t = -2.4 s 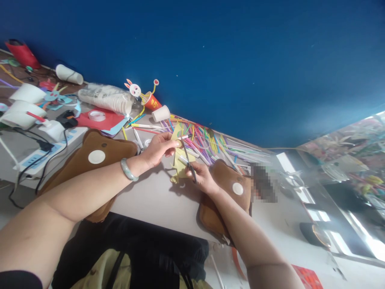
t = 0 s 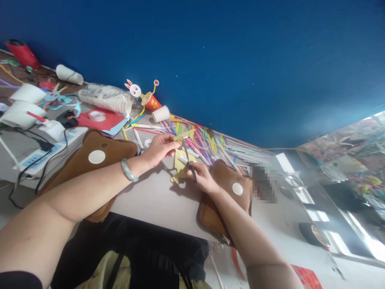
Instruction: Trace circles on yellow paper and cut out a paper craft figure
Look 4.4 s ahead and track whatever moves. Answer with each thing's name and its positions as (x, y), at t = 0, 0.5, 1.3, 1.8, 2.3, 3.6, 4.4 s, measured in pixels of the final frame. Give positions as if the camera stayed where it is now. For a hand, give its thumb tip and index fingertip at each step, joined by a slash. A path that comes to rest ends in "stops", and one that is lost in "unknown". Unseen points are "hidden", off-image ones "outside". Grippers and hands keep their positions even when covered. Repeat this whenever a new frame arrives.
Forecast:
yellow paper piece: (182, 138) (184, 142) (184, 143) (183, 143) (183, 144) (183, 144) (181, 146)

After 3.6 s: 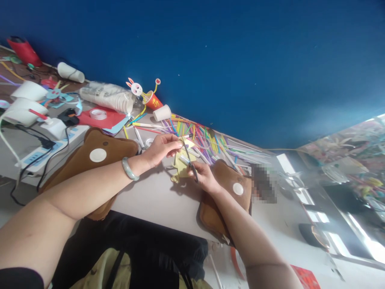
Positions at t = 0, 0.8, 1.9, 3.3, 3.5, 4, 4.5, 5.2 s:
black-handled scissors: (191, 163) (191, 163) (191, 163) (191, 162) (191, 162) (191, 163) (197, 158) (193, 158)
yellow paper piece: (184, 144) (183, 146) (182, 146) (182, 146) (182, 146) (182, 145) (183, 142) (165, 169)
left hand: (183, 144)/(179, 147) (184, 146)/(180, 149) (184, 145)/(179, 149) (182, 143)/(177, 147) (183, 145)/(178, 148) (182, 145)/(177, 149) (181, 145)/(178, 149) (165, 169)/(163, 167)
right hand: (185, 171)/(192, 176) (186, 171)/(191, 175) (185, 171)/(191, 176) (186, 172)/(191, 176) (186, 172)/(191, 175) (186, 172)/(191, 175) (189, 162)/(194, 169) (185, 160)/(196, 169)

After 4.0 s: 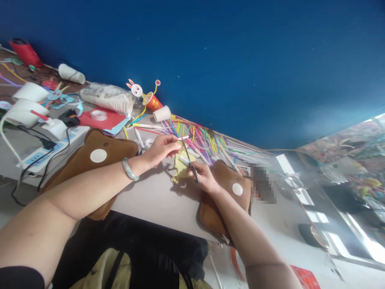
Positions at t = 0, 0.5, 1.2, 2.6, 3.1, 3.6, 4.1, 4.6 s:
yellow paper piece: (182, 146) (183, 143) (165, 170) hidden hidden hidden hidden hidden
small yellow paper cutout: hidden hidden hidden (177, 168) (184, 164) (187, 161) (186, 160) (182, 143)
left hand: (182, 146)/(177, 149) (181, 146)/(178, 150) (164, 170)/(163, 167) (173, 175)/(174, 173) (185, 166)/(181, 162) (190, 167)/(186, 156) (190, 165)/(182, 166) (185, 142)/(176, 147)
right hand: (185, 172)/(191, 176) (188, 163)/(194, 170) (185, 161)/(195, 169) (186, 159)/(196, 169) (188, 159)/(194, 169) (188, 163)/(190, 167) (188, 162)/(193, 167) (188, 166)/(188, 170)

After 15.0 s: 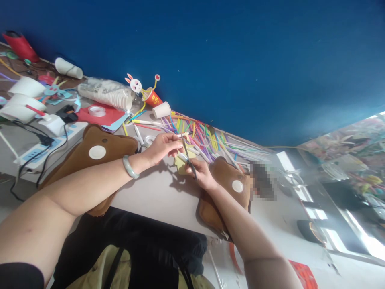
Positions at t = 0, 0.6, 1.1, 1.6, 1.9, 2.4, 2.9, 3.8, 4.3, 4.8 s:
black-handled scissors: (189, 159) (189, 159) (189, 159) (189, 159) (189, 159) (195, 156) (193, 156) (196, 155) (196, 155) (191, 158)
small yellow paper cutout: (183, 142) (182, 142) (182, 142) (183, 142) (182, 142) (182, 142) (184, 161) (186, 158) (182, 144) (181, 142)
left hand: (184, 144)/(181, 147) (184, 144)/(180, 147) (184, 144)/(179, 145) (183, 143)/(179, 144) (183, 142)/(179, 144) (183, 142)/(181, 145) (186, 165)/(184, 165) (190, 161)/(185, 162) (183, 147)/(179, 145) (181, 142)/(178, 144)
right hand: (185, 168)/(188, 173) (185, 169)/(188, 173) (185, 169)/(188, 173) (185, 169)/(189, 173) (185, 168)/(188, 173) (191, 162)/(191, 169) (186, 161)/(191, 166) (187, 160)/(192, 164) (190, 159)/(192, 165) (188, 165)/(190, 170)

